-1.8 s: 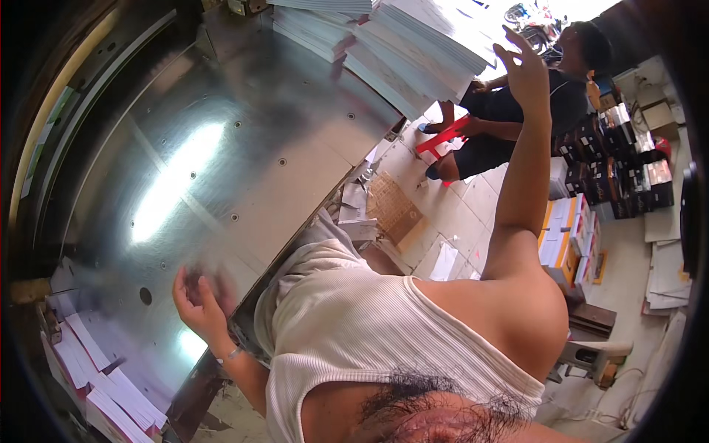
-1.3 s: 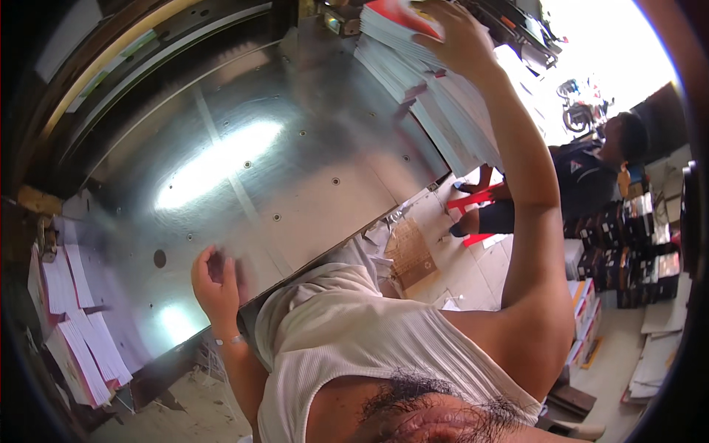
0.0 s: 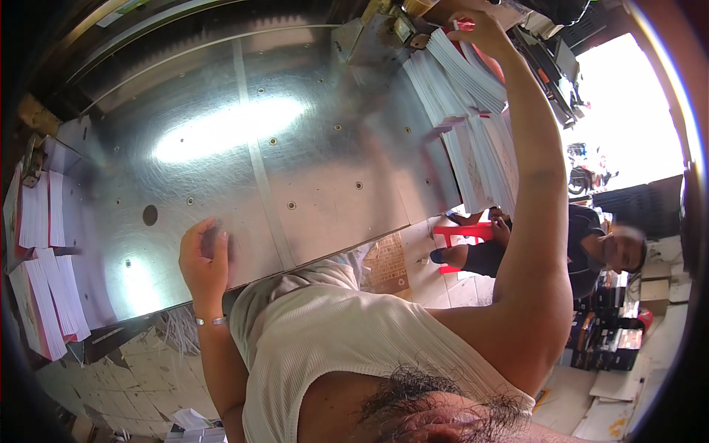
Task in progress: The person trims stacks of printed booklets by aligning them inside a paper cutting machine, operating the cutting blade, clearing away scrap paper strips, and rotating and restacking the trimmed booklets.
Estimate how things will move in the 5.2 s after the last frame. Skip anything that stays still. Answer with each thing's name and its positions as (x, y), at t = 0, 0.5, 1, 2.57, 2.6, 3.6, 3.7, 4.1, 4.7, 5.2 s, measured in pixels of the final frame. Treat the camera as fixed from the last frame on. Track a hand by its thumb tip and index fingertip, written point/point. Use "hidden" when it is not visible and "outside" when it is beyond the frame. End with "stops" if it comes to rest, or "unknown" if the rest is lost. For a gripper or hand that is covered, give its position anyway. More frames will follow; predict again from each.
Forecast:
stack of red and white booklets: (474, 53) (471, 56) (464, 55) (538, 71) (544, 72) (260, 204) (255, 208) (250, 215) (255, 203) (181, 114)
left hand: (220, 236)/(212, 223) (220, 234)/(211, 221) (218, 235)/(210, 222) (218, 230)/(210, 217) (217, 231)/(209, 218) (211, 241)/(179, 224) (208, 247)/(174, 235) (208, 248)/(183, 235) (195, 256)/(193, 253) (153, 138)/(149, 142)
right hand: (452, 38)/(451, 22) (448, 40)/(449, 27) (441, 44)/(435, 29) (595, 57)/(599, 38) (603, 65)/(606, 44) (331, 185)/(340, 150) (334, 196)/(346, 167) (325, 211)/(335, 183) (347, 208)/(348, 181) (276, 97)/(272, 95)

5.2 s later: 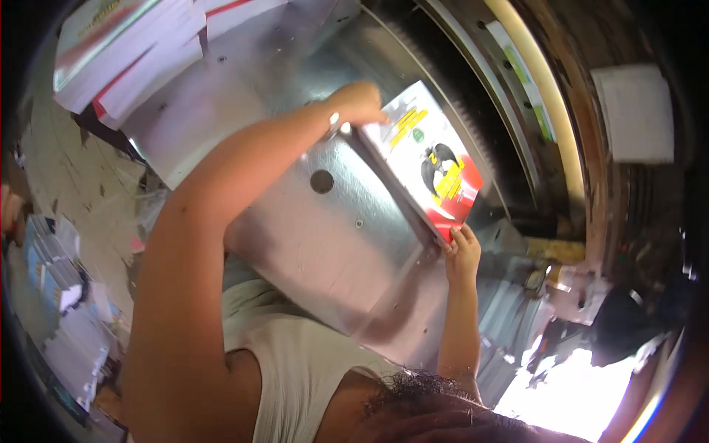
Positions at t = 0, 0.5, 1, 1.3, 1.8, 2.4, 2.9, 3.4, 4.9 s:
stack of red and white booklets: (427, 161) (424, 42) (427, 43) (434, 47) (437, 58) (462, 75) stops
stack of red and white booklets: hidden hidden hidden hidden hidden (540, 347) (531, 353) (452, 341) (414, 279)
left hand: (384, 125)/(371, 115) (446, 53)/(398, 47) (430, 31)/(428, 40) (430, 31)/(425, 37) (412, 31)/(409, 48) (362, 204)/(381, 165) (362, 204)/(377, 162) (381, 336)/(413, 321) (351, 249)/(349, 215)
right hand: (455, 227)/(454, 219) (469, 97)/(467, 97) (440, 89)/(469, 88) (435, 87)/(474, 84) (403, 146)/(459, 126) (529, 341)/(542, 342) (505, 350)/(517, 336) (388, 353)/(396, 343) (426, 311)/(447, 305)

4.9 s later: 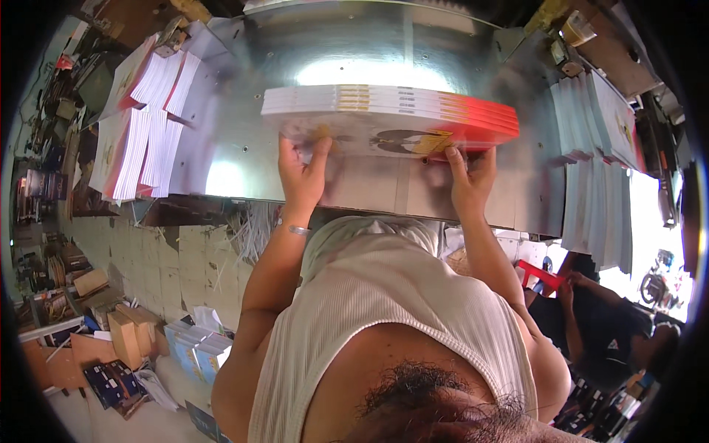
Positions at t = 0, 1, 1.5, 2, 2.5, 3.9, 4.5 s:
stack of red and white booklets: (282, 3) (282, 3) (282, 3) (282, 3) (282, 3) outside outside
stack of red and white booklets: (390, 122) (397, 114) (425, 45) outside outside stops
left hand: (326, 140)/(306, 121) (319, 144)/(313, 133) (377, 52)/(368, 51) outside/(374, 13) outside/(363, 4) outside outside/(283, 8)
right hand: (450, 148)/(471, 130) (461, 153)/(475, 132) (489, 82)/(489, 80) (477, 16)/(478, 18) (466, 3)/(466, 4) outside/(408, 0) outside/(407, 0)

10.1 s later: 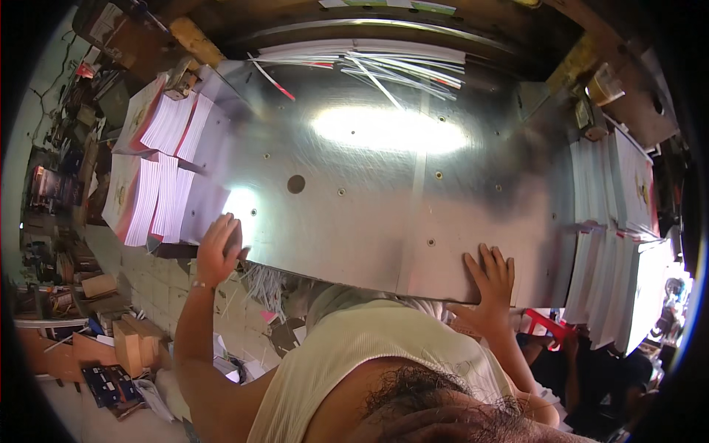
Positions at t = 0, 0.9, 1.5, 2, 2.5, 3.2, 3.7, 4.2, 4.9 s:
stack of red and white booklets: (305, 48) (305, 48) (305, 48) (305, 48) (305, 48) (305, 48) (313, 35) (316, 37) (324, 40)
stack of red and white booklets: (410, 50) (410, 50) (410, 50) (410, 50) (410, 50) (410, 50) (418, 37) (428, 38) (435, 40)
bunch of scrap paper strips: (371, 69) (352, 60) (336, 169) (260, 301) (268, 268) hidden hidden hidden hidden
left hand: (236, 243)/(235, 220) (323, 63)/(310, 53) (361, 220)/(325, 162) (257, 287)/(267, 282) (248, 296)/(252, 293) (295, 79)/(278, 66) (268, 42)/(269, 49) (264, 45)/(267, 51) (276, 32)/(279, 40)
right hand: (458, 302)/(471, 254) (406, 75)/(419, 56) (377, 135)/(396, 107) (309, 322)/(271, 299) (354, 265)/(330, 225) (430, 99)/(438, 75) (461, 38)/(471, 34) (474, 37)/(481, 36) (468, 28)/(476, 26)

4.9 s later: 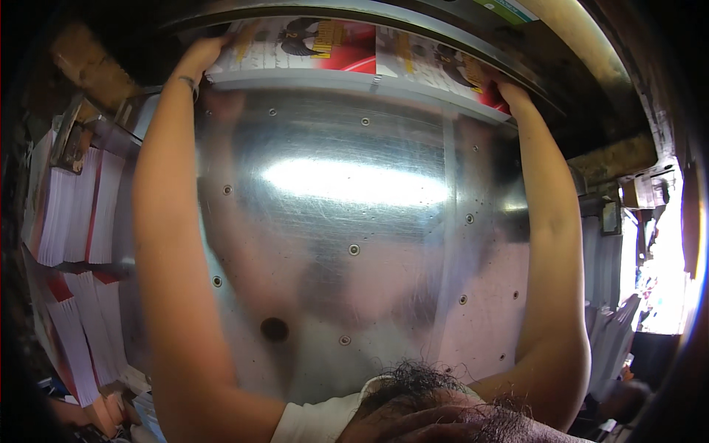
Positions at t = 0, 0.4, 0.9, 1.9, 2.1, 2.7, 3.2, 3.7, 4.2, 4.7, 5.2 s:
stack of red and white booklets: (297, 50) (312, 104) (260, 262) (270, 310) (276, 309) (252, 318) (252, 318) (346, 351) (343, 384) (287, 361) (367, 305)
stack of red and white booklets: (443, 71) (455, 89) (434, 226) (451, 281) (455, 304) (496, 442) (338, 364) (322, 321) (305, 369) (335, 391) (379, 374)
left hand: (230, 31)/(231, 43) (207, 114)/(223, 115) (159, 292)/(153, 267) (165, 338)/(144, 314) (180, 337)/(156, 312) (166, 359)/(147, 335) (163, 360)/(148, 324) (221, 400)/(200, 359) (252, 422)/(265, 394) (279, 433)/(237, 410) (255, 420)/(224, 361)
right hand: (488, 65)/(493, 62) (492, 70)/(500, 71) (512, 218)/(523, 179) (489, 272)/(474, 214) (496, 291)/(489, 252) (584, 430)/(600, 412) (395, 375)/(384, 379) (413, 301)/(407, 231) (390, 344)/(381, 287) (452, 357)/(433, 318) (479, 369)/(484, 318)

